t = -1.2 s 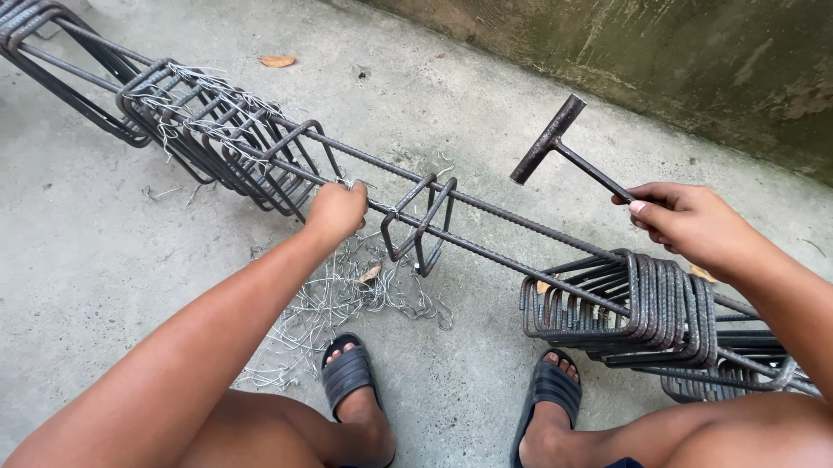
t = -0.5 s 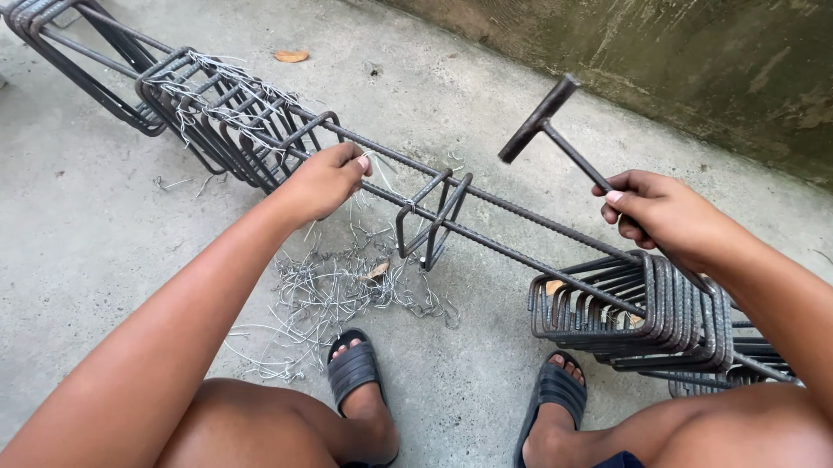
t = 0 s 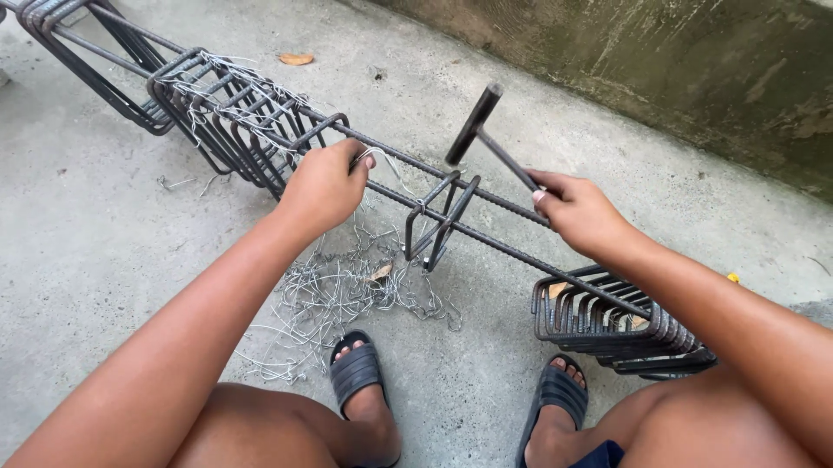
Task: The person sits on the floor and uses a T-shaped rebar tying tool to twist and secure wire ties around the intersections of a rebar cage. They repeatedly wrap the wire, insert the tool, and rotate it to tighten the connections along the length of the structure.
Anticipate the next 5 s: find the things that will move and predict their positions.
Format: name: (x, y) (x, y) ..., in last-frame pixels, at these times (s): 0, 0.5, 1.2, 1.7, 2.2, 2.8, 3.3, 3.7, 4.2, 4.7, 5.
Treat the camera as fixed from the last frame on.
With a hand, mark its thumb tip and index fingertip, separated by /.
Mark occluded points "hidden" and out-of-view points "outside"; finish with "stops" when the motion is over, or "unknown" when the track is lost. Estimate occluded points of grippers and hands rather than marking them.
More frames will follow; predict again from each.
T-shaped metal rebar tying tool: (485, 138) (483, 153) (459, 202) (534, 164) (564, 175) (574, 146) (594, 111) (674, 67) (698, 88) (696, 103) (660, 119)
thin silver tie wire: (381, 156) (410, 134) (430, 171) (416, 159) (380, 120) (420, 174) (433, 186) (437, 181) (444, 171) (451, 162) (455, 156)
left hand: (365, 163)/(367, 162) (411, 153)/(411, 154) (429, 181)/(411, 182) (410, 157)/(395, 162) (373, 123)/(367, 127) (403, 169)/(410, 166) (412, 176)/(421, 173) (416, 168)/(418, 171) (436, 173)/(430, 170) (424, 170)/(434, 170) (440, 163)/(441, 160)
right hand: (539, 197)/(527, 174) (555, 207)/(534, 182) (547, 234)/(528, 214) (611, 224)/(594, 195) (645, 245)/(627, 209) (650, 228)/(633, 201) (661, 210)/(638, 188) (698, 199)/(677, 173) (710, 206)/(695, 196) (706, 205)/(690, 206) (684, 204)/(670, 213)

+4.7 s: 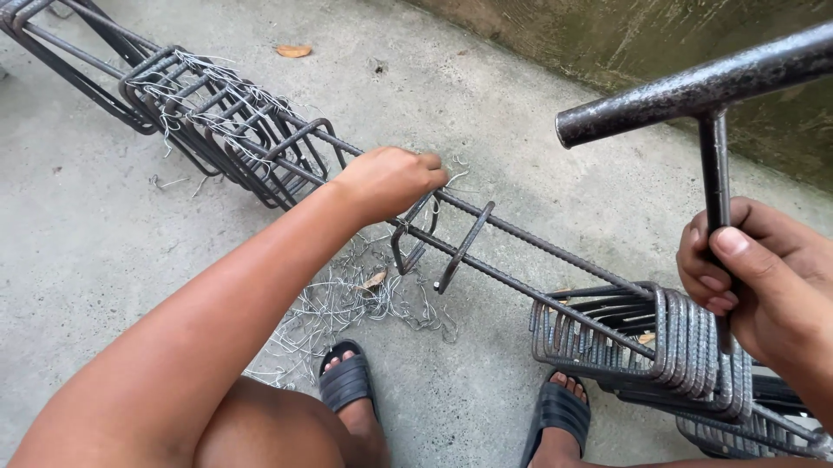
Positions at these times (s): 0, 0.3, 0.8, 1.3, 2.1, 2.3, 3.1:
T-shaped metal rebar tying tool: (713, 125) (672, 138) (622, 139) (756, 141) (607, 204) (597, 206) (616, 264)
thin silver tie wire: (445, 173) (450, 167) (437, 154) (436, 144) (443, 141) (446, 142) (443, 168)
left hand: (416, 181)/(427, 181) (434, 174)/(436, 170) (432, 169)/(439, 172) (433, 161)/(441, 162) (438, 160)/(447, 160) (441, 155)/(449, 156) (410, 188)/(415, 186)
right hand: (719, 239)/(700, 240) (695, 235)/(678, 243) (660, 220)/(637, 223) (764, 167)/(785, 222) (653, 193)/(623, 244) (637, 188)/(617, 247) (651, 256)/(618, 301)

